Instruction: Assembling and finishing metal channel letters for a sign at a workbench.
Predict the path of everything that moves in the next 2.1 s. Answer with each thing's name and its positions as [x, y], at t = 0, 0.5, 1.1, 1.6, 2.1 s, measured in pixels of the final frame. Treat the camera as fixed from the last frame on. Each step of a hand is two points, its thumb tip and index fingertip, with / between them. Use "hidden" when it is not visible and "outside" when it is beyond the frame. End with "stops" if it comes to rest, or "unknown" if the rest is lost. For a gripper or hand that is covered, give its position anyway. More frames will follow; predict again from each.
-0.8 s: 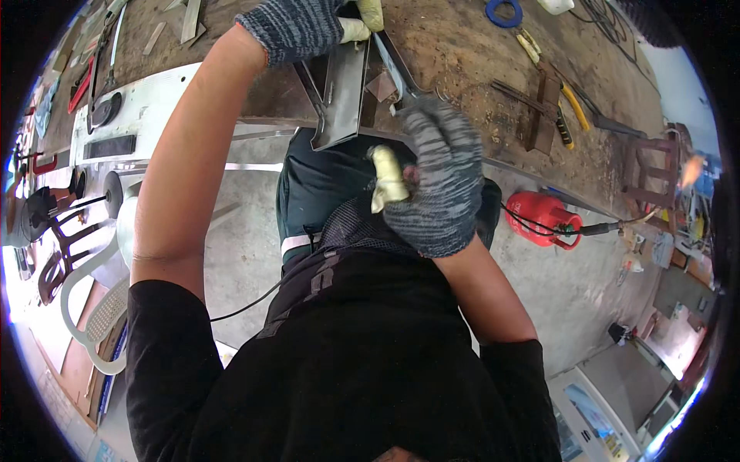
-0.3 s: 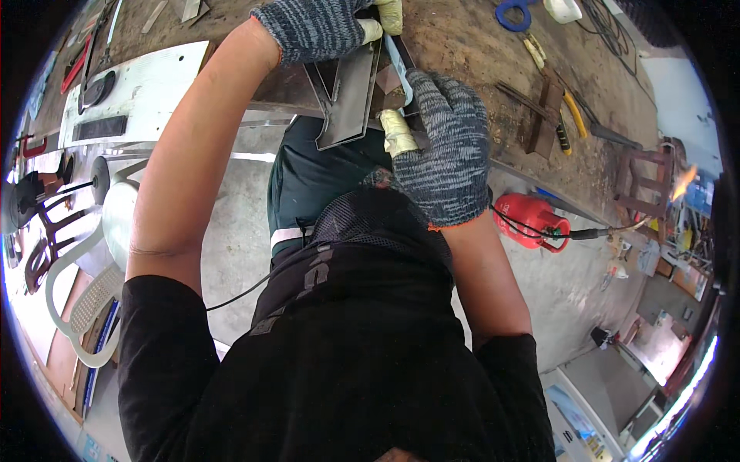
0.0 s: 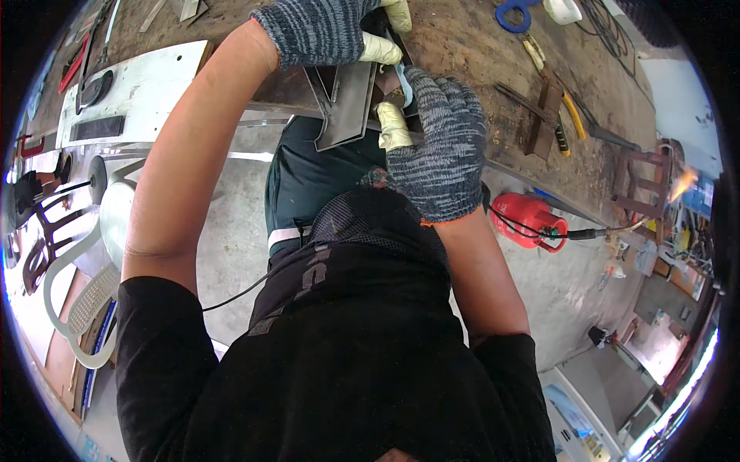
left hand: [392, 47]/[398, 23] [379, 53]/[403, 25] [371, 43]/[403, 22] [376, 46]/[388, 28] [372, 38]/[390, 36]

